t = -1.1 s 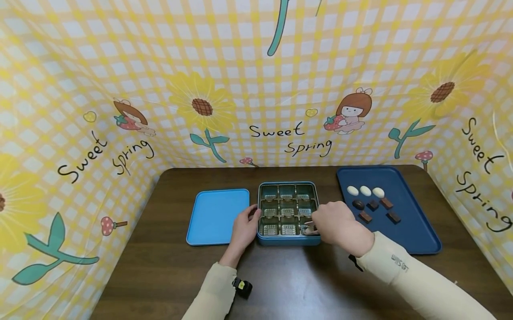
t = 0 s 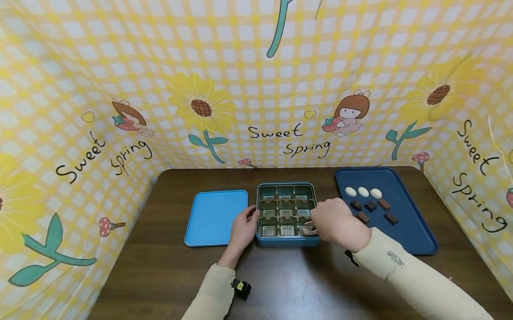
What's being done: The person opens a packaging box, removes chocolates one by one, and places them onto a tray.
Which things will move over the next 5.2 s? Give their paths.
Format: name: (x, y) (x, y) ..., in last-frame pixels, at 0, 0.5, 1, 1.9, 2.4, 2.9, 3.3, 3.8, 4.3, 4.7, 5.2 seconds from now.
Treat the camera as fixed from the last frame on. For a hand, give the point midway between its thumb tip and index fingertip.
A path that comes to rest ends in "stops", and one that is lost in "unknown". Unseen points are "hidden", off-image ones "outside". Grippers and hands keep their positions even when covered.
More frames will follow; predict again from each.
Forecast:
white heart-shaped chocolate: (307, 231) (305, 229) (305, 220) (335, 193) (368, 190) (381, 208) (379, 218) stops
pink tongs: (310, 227) (307, 226) (315, 219) (352, 195) (385, 191) (395, 208) (391, 218) (392, 217) (385, 199) (379, 226) (375, 264)
right hand: (314, 226) (310, 226) (320, 219) (349, 200) (381, 201) (395, 211) (390, 218) (392, 220) (379, 204) (371, 228) (367, 264)

